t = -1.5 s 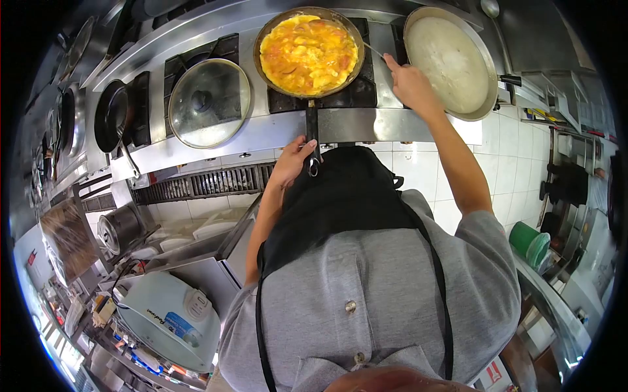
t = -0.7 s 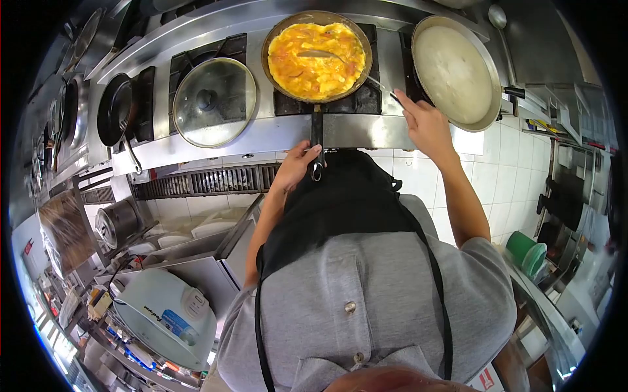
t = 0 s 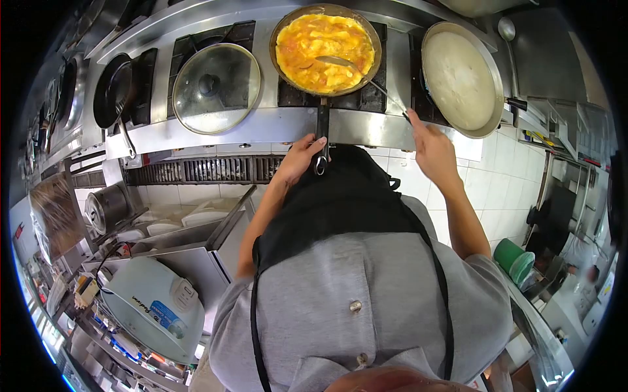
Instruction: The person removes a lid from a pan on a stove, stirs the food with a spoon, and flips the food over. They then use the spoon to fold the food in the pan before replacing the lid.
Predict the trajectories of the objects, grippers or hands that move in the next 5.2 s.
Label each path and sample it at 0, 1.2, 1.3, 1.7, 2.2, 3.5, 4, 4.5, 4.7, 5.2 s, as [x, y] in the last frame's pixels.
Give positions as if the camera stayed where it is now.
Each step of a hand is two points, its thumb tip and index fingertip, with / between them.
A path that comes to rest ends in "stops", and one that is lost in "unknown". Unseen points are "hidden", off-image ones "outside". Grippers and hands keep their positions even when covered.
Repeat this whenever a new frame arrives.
long metal spoon with wooden handle: [381, 89] [357, 92] [359, 95] [364, 110] [363, 107] [388, 95] [381, 88] [373, 96] [384, 87] [349, 61]
right hand: [416, 135]/[408, 110] [387, 143]/[380, 113] [390, 146]/[382, 115] [402, 157]/[390, 127] [399, 152]/[385, 121] [440, 131]/[418, 105] [440, 112]/[412, 92] [429, 127]/[404, 106] [429, 121]/[410, 97] [396, 89]/[369, 68]

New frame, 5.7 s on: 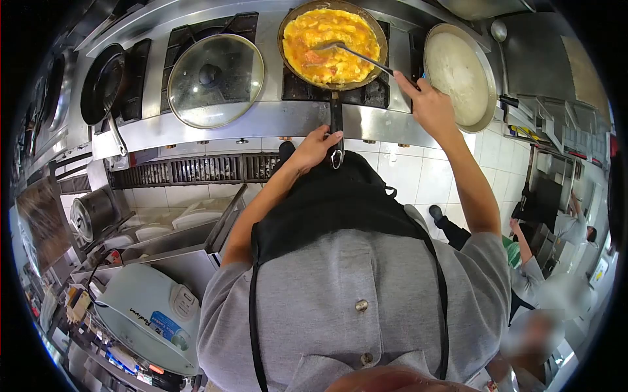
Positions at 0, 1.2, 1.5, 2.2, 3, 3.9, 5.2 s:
black-handled frying pan with omelette: [333, 46] [334, 47] [335, 47] [356, 56] [352, 51] [340, 45] [338, 44]
long metal spoon with wooden handle: [370, 61] [368, 102] [350, 100] [387, 105] [387, 89] [386, 78] [390, 68]
right hand: [419, 101]/[397, 76] [393, 148]/[385, 115] [374, 149]/[368, 116] [380, 161]/[391, 129] [376, 128]/[387, 110] [388, 119]/[396, 92] [400, 108]/[400, 78]

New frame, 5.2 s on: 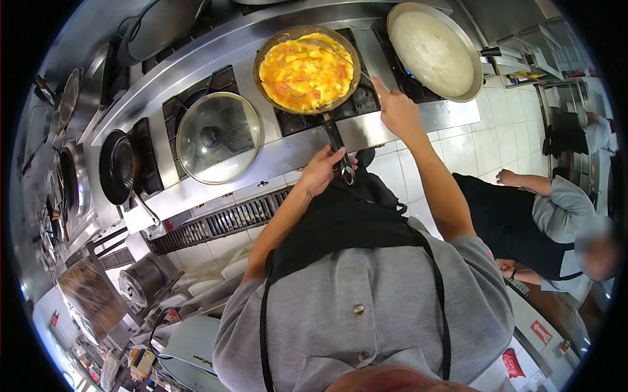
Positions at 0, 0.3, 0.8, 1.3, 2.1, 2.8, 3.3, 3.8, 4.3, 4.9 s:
long metal spoon with wooden handle: [362, 73] [377, 79] [359, 49] [380, 87] [382, 101] [379, 92] [381, 78] [377, 82] [361, 46] [291, 37]
left hand: [344, 146]/[346, 150] [340, 151]/[340, 156] [346, 149]/[344, 155] [351, 151]/[350, 157] [347, 154]/[346, 161] [339, 154]/[338, 163] [317, 152]/[315, 159] [335, 155]/[333, 161] [328, 155]/[325, 162] [324, 156]/[321, 164]
right hand: [386, 106]/[375, 79] [396, 116]/[391, 91] [391, 76]/[379, 55] [394, 120]/[397, 109] [391, 144]/[397, 118] [394, 137]/[396, 108] [400, 116]/[399, 96] [391, 119]/[392, 97] [396, 60]/[387, 47] [321, 9]/[305, 14]

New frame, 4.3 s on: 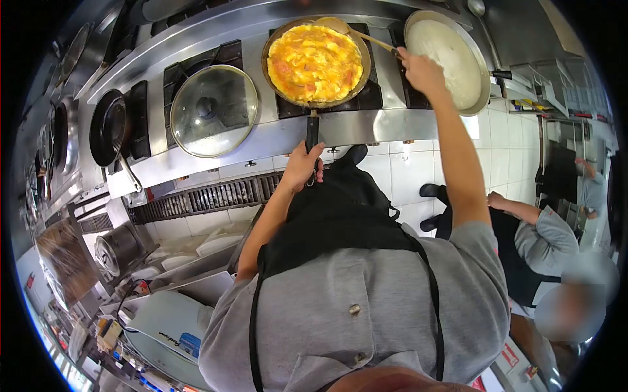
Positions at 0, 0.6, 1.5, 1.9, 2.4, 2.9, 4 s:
black-handled frying pan with omelette: [316, 63] [314, 61] [305, 64] [304, 65] [303, 66] [311, 63] [325, 61]
long metal spoon with wooden handle: [376, 42] [307, 20] [304, 2] [291, 16] [272, 38] [281, 17] [376, 76]
right hand: [407, 62]/[401, 48] outside/[327, 1] outside outside outside/[281, 6] outside [411, 111]/[412, 99]

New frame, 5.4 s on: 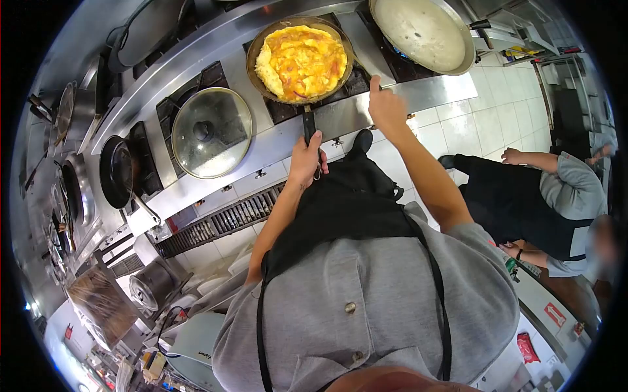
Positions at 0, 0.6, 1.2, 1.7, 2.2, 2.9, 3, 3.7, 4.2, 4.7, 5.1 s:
long metal spoon with wooden handle: [358, 65] [363, 69] [366, 73] [346, 56] [354, 53] [358, 61] [359, 61] [358, 72] [354, 76] [376, 92] [366, 89]
left hand: [319, 131]/[319, 143] [320, 132]/[320, 142] [319, 131]/[320, 141] [319, 132]/[319, 140] [321, 143]/[321, 153] [323, 143]/[322, 155] [325, 142]/[324, 154] [327, 137]/[326, 149] [326, 140]/[325, 148] [324, 140]/[321, 149] [323, 140]/[320, 146]
right hand: [377, 95]/[379, 77] [381, 101]/[381, 80] [383, 112]/[386, 91] [369, 86]/[366, 68] [381, 91]/[375, 66] [380, 90]/[378, 73] [382, 92]/[379, 75] [380, 108]/[382, 94] [376, 113]/[377, 100] [431, 110]/[413, 93] [418, 115]/[398, 95]

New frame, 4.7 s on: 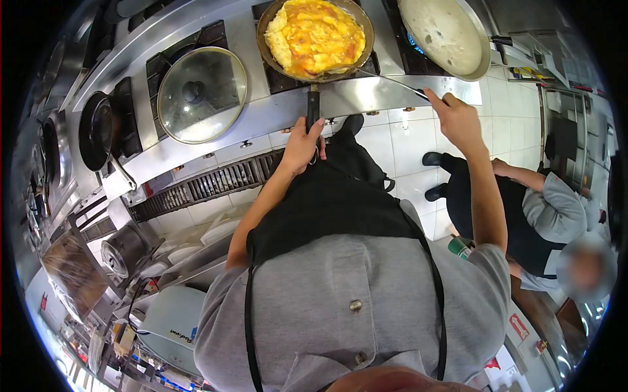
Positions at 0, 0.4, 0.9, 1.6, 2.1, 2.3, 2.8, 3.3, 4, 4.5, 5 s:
black-handled frying pan with omelette: [315, 37] [316, 36] [316, 36] [318, 32] [326, 31] [326, 31] [321, 29] [311, 31] [316, 28] [314, 28] [320, 38]
long metal spoon with wooden handle: [389, 80] [377, 75] [375, 79] [382, 74] [321, 74] [300, 74] [253, 80] [249, 71] [250, 66] [252, 65] [244, 67]
left hand: [324, 120]/[319, 128] [323, 119]/[318, 125] [322, 119]/[318, 125] [321, 121]/[316, 129] [332, 112]/[330, 117] [311, 105]/[316, 109] [262, 109]/[270, 116] [257, 103]/[265, 109] [259, 99]/[266, 102] [258, 97]/[266, 101] [252, 101]/[261, 104]
right hand: [441, 111]/[427, 90] [425, 113]/[410, 88] [417, 114]/[407, 92] [404, 127]/[407, 114] [334, 124]/[327, 129] [330, 120]/[321, 124] [355, 129]/[353, 119] [345, 127]/[346, 122] [363, 113]/[370, 110] [334, 127]/[338, 123] [332, 129]/[338, 131]

